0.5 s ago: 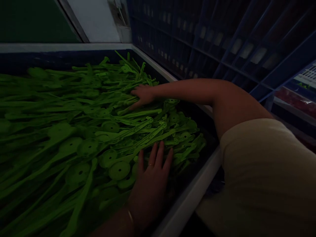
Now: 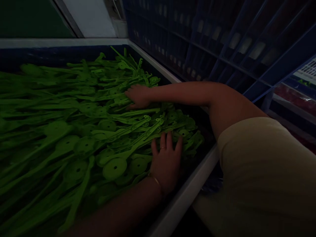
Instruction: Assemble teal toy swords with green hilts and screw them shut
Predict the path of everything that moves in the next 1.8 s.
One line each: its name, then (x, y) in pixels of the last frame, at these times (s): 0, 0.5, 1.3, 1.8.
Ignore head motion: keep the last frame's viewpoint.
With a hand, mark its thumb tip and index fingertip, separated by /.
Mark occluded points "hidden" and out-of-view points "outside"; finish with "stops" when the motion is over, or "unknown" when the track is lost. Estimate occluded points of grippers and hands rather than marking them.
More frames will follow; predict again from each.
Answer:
bunch of green plastic toy parts: (147, 128) (143, 132) (138, 138) (143, 138)
left hand: (180, 165)/(181, 137) (179, 160)/(182, 138) (179, 158)/(181, 145) (178, 158)/(181, 143)
right hand: (125, 110)/(126, 97) (127, 117)/(122, 97) (134, 120)/(131, 101) (137, 122)/(134, 108)

